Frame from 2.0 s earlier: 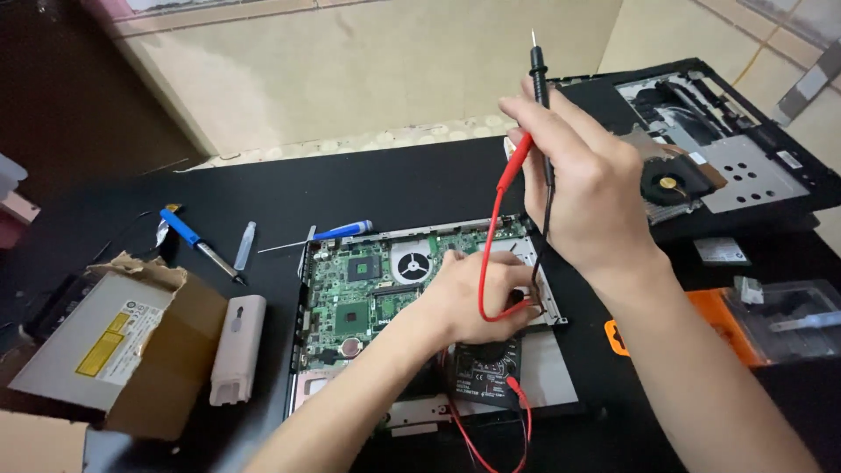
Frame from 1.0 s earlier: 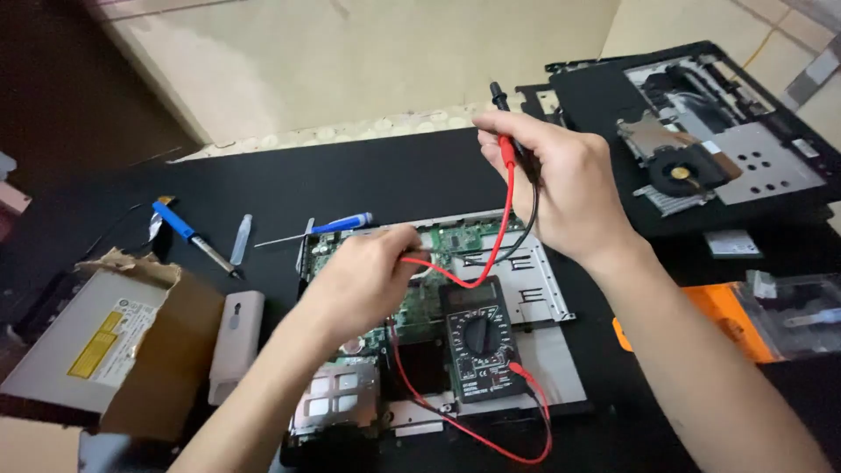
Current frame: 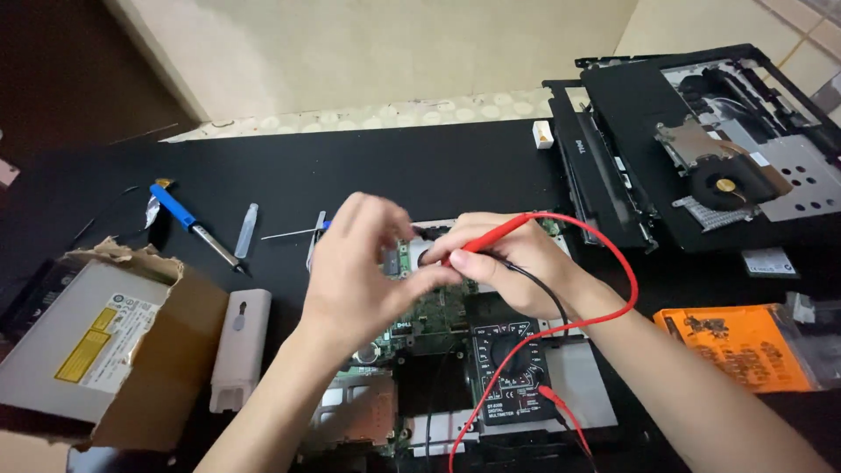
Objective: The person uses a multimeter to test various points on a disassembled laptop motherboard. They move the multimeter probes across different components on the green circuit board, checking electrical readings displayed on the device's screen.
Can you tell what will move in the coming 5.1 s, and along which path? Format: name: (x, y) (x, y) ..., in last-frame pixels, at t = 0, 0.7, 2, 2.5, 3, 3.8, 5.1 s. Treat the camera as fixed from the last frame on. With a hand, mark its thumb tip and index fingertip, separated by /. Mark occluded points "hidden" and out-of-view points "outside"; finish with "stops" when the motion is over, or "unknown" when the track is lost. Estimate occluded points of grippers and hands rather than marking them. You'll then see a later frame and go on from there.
red multimeter probe: (489, 238) (381, 225) (414, 258) (413, 256) (419, 260) stops
black multimeter probe: (470, 252) (498, 232) (497, 243) (509, 238) (510, 240) stops
left hand: (452, 268)/(416, 240) (416, 240)/(410, 236) (422, 259)/(427, 254) (423, 261)/(428, 253) (425, 267)/(435, 254) (427, 269)/(437, 257) (423, 262)/(434, 254)
right hand: (451, 251)/(432, 267) (496, 197)/(470, 238) (489, 206)/(484, 240) (478, 253)/(492, 245) stops

